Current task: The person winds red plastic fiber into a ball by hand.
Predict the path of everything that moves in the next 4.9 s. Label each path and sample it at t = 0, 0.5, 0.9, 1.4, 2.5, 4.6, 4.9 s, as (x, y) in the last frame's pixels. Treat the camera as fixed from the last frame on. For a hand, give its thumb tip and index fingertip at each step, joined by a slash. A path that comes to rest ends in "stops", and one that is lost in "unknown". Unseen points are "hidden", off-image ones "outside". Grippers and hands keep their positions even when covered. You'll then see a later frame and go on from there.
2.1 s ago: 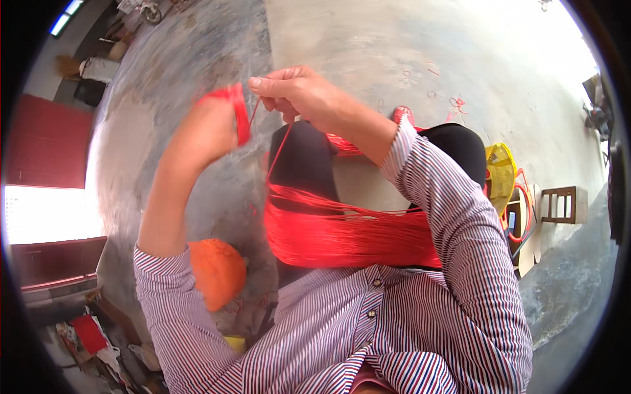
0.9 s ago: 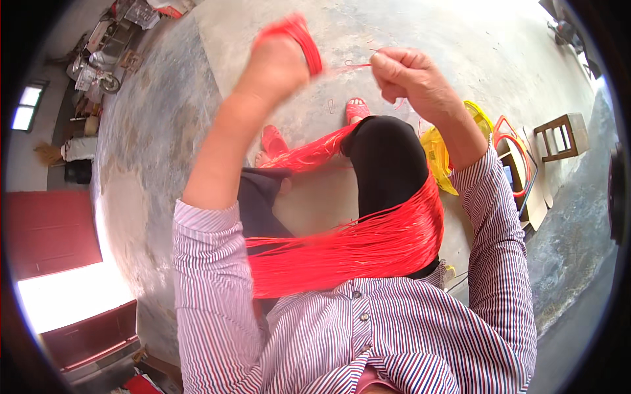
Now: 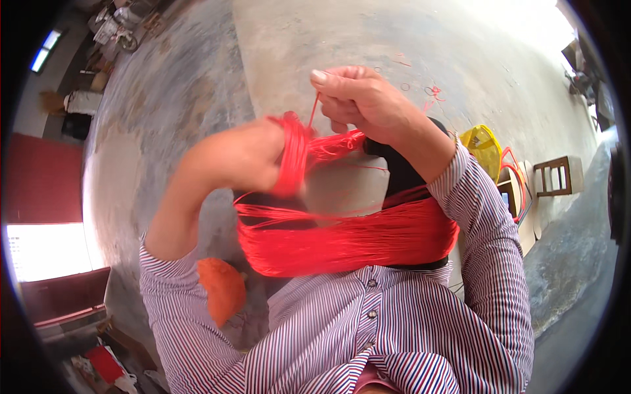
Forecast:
small wound ball of red plastic fiber: (292, 153) (228, 185) (308, 149) (353, 9) (244, 177) (357, 76) (364, 224)
large looped skein of red plastic fiber: (345, 242) (310, 249) (336, 241) (378, 239) (344, 244) (376, 239) (422, 246)
left hand: (285, 180)/(294, 157) (228, 198)/(235, 163) (282, 160)/(288, 133) outside (258, 183)/(274, 146) (362, 93)/(376, 66) (346, 282)/(435, 232)
right hand: (317, 71)/(342, 99) (216, 57)/(244, 75) (304, 46)/(322, 75) (413, 67)/(414, 95) (261, 75)/(288, 103) (505, 119)/(503, 138) (435, 74)/(431, 90)

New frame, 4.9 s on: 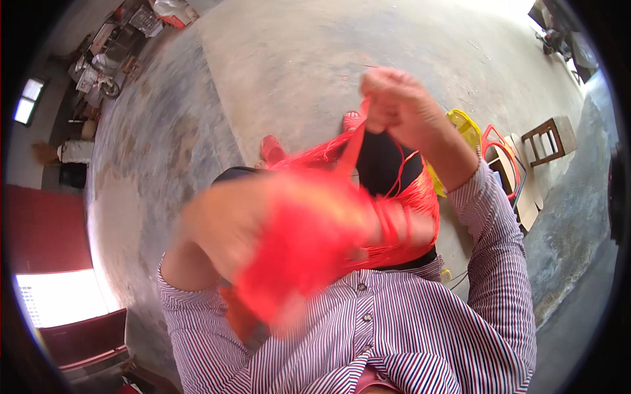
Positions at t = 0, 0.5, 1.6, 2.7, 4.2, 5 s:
small wound ball of red plastic fiber: (301, 236) (200, 239) (198, 225) (127, 178) (235, 58) (131, 179)
large looped skein of red plastic fiber: (389, 246) (287, 268) (261, 279) (297, 260) (330, 248) (295, 262)
left hand: (297, 288)/(373, 233) (211, 259)/(255, 204) (211, 224)/(198, 195) (128, 173)/(122, 169) (290, 95)/(283, 58) (174, 182)/(167, 154)
right hand: (368, 76)/(369, 92) (276, 95)/(298, 108) (216, 131)/(235, 150) (165, 156)/(183, 165) (320, 101)/(342, 126) (188, 149)/(208, 158)

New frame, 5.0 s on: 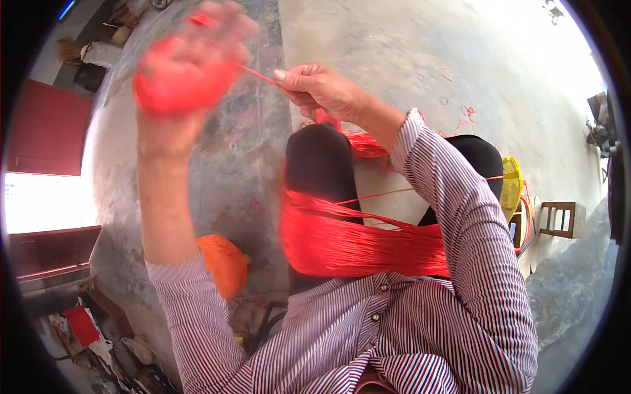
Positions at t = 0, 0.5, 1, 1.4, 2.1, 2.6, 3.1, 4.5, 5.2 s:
small wound ball of red plastic fiber: (185, 81) outside (442, 55) outside (203, 31) (210, 45) (289, 9) (214, 94) (143, 84)
large looped skein of red plastic fiber: (360, 249) (431, 240) (519, 240) (530, 251) (415, 264) (403, 258) (424, 248) (365, 274) (357, 253)
left hand: (244, 107)/(249, 69) (367, 17)/(362, 7) (448, 82)/(448, 73) outside outside outside outside (248, 125)/(248, 79) (176, 71)/(193, 42)
right hand: (276, 75)/(295, 96) (432, 53)/(434, 88) (510, 115)/(505, 135) (521, 131)/(514, 159) (448, 142)/(444, 156) (482, 153)/(482, 159) (469, 126)/(466, 118) (306, 86)/(314, 117) (279, 74)/(294, 98)

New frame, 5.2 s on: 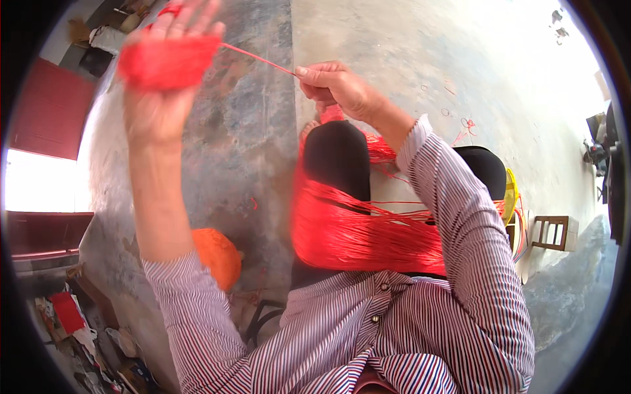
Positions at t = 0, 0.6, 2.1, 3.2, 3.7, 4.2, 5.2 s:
small wound ball of red plastic fiber: (170, 61) outside (456, 174) (174, 117) (301, 76) (485, 79) (465, 190)
large looped skein of red plastic fiber: (365, 243) (380, 246) (414, 249) (365, 242) (389, 236) (389, 249) (437, 246)
left hand: (205, 53)/(223, 28) outside (446, 191)/(453, 172) (223, 131)/(234, 105) (320, 96)/(347, 58) (488, 126)/(505, 87) (461, 183)/(480, 159)
right hand: (299, 71)/(310, 95) (472, 96)/(474, 113) (571, 165)/(561, 171) (265, 82)/(279, 105) (385, 29)/(393, 56) (495, 85)/(492, 104) (529, 139)/(519, 162)

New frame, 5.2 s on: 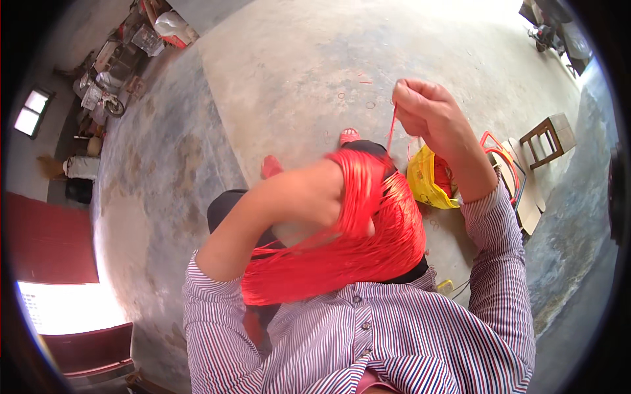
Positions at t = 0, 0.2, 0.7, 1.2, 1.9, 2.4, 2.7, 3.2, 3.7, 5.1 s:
small wound ball of red plastic fiber: (359, 189) (244, 95) (157, 169) (109, 205) (309, 117) (380, 105) (278, 71) (242, 142) (191, 216) (262, 38)
large looped skein of red plastic fiber: (340, 260) (319, 269) (268, 284) (287, 277) (339, 262) (357, 252) (348, 258) (314, 269) (287, 275) (346, 261)
left hand: (351, 185)/(360, 149) (274, 108)/(271, 89) (180, 188)/(171, 164) (125, 201)/(118, 193) (332, 119)/(337, 102) (402, 159)/(411, 138) (290, 95)/(286, 94) (245, 148)/(240, 111) (205, 230)/(202, 213) (283, 52)/(279, 58)
right hand: (387, 94)/(397, 124) (316, 137)/(340, 160) (181, 174)/(210, 185) (169, 159)/(186, 168) (362, 61)/(369, 83) (437, 84)/(440, 104) (470, 96)/(473, 114) (296, 121)/(316, 144) (173, 191)/(197, 203) (386, 96)/(396, 118)

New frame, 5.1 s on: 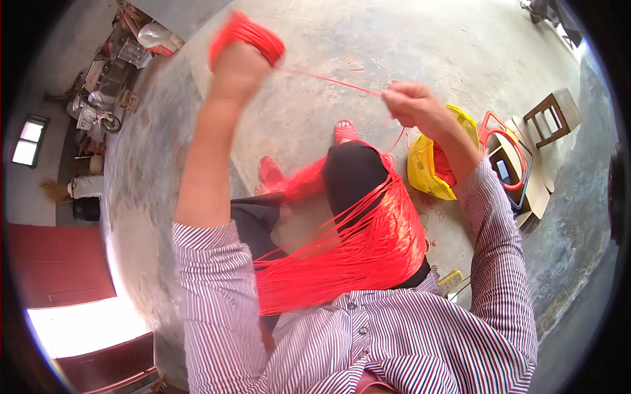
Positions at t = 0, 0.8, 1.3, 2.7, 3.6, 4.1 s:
small wound ball of red plastic fiber: (246, 39) (229, 118) (152, 213) (258, 41) (222, 136) (124, 215)
large looped skein of red plastic fiber: (347, 266) (305, 279) (278, 286) (349, 263) (300, 278) (287, 281)
left hand: (271, 52)/(268, 58) (243, 142)/(246, 122) (169, 216)/(157, 198) (267, 72)/(268, 60) (235, 167)/(231, 151) (132, 200)/(128, 196)
right hand: (385, 91)/(397, 113) (275, 116)/(313, 134) (154, 202)/(176, 214) (405, 86)/(412, 102) (250, 126)/(281, 146) (170, 221)/(184, 234)

